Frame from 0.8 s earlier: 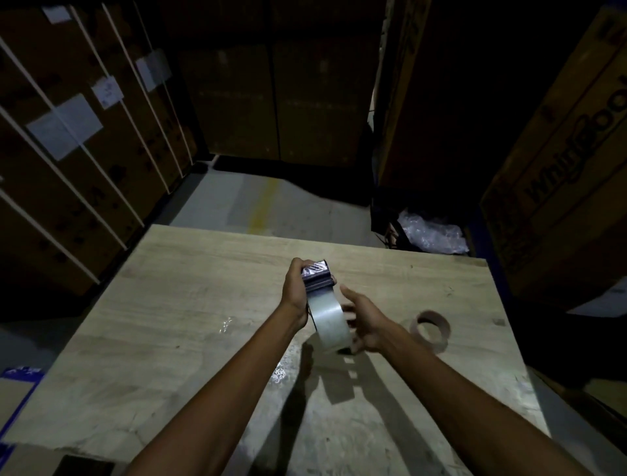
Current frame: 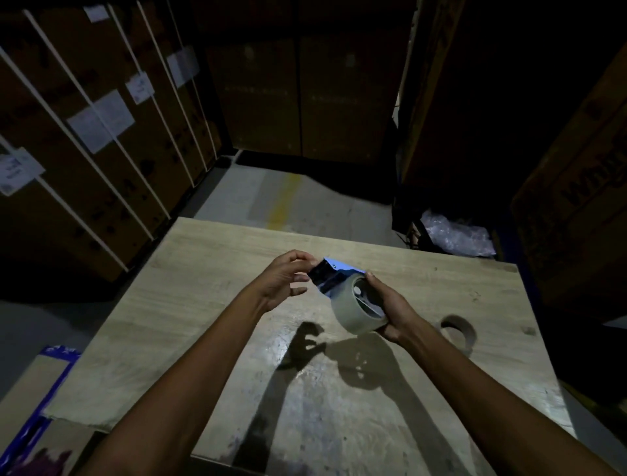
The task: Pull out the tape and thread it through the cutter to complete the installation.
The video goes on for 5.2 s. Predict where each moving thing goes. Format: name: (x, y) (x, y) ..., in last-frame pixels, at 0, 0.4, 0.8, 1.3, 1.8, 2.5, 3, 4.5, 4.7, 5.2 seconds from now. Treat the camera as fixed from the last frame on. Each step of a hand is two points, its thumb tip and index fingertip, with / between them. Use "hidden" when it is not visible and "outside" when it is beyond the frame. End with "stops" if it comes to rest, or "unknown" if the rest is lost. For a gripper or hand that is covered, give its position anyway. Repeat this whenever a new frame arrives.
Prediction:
blue tape dispenser with clear tape roll: (351, 295) (341, 301) (326, 301) (304, 313) (297, 330) (292, 329) (291, 331) (313, 339) (328, 336) (331, 353)
left hand: (316, 266)/(312, 263) (302, 285)/(305, 287) (295, 295)/(295, 293) (268, 315)/(276, 313) (269, 333)/(276, 334) (268, 348)/(274, 333) (268, 350)/(276, 328) (270, 347)/(278, 331) (268, 350)/(279, 329) (288, 316)/(295, 314)
right hand: (364, 273)/(349, 280) (345, 279)/(349, 283) (321, 294)/(334, 282) (292, 315)/(303, 296) (288, 335)/(295, 317) (287, 339)/(296, 323) (283, 349)/(289, 325) (289, 326)/(301, 327) (303, 322)/(314, 321) (332, 324)/(320, 339)

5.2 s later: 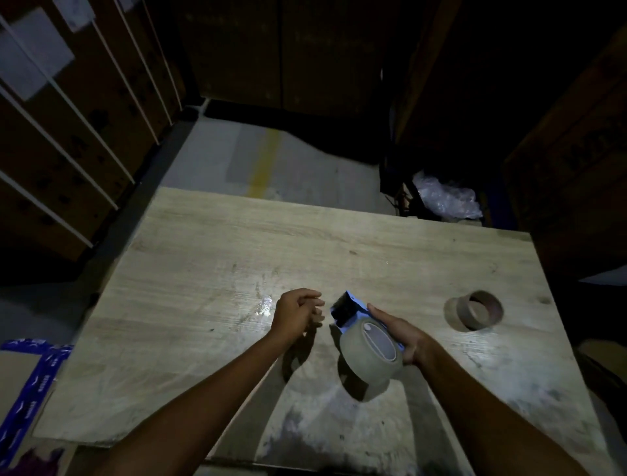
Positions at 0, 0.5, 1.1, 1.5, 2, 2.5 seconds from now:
left hand: (314, 303)/(321, 300) (343, 296)/(343, 316) (343, 314)/(355, 324) (347, 314)/(358, 322) (358, 311)/(369, 318) (354, 299)/(363, 313)
right hand: (366, 310)/(352, 327) (384, 306)/(362, 313) (371, 320)/(361, 323) (377, 320)/(372, 332) (379, 320)/(370, 323) (378, 317)/(372, 312)

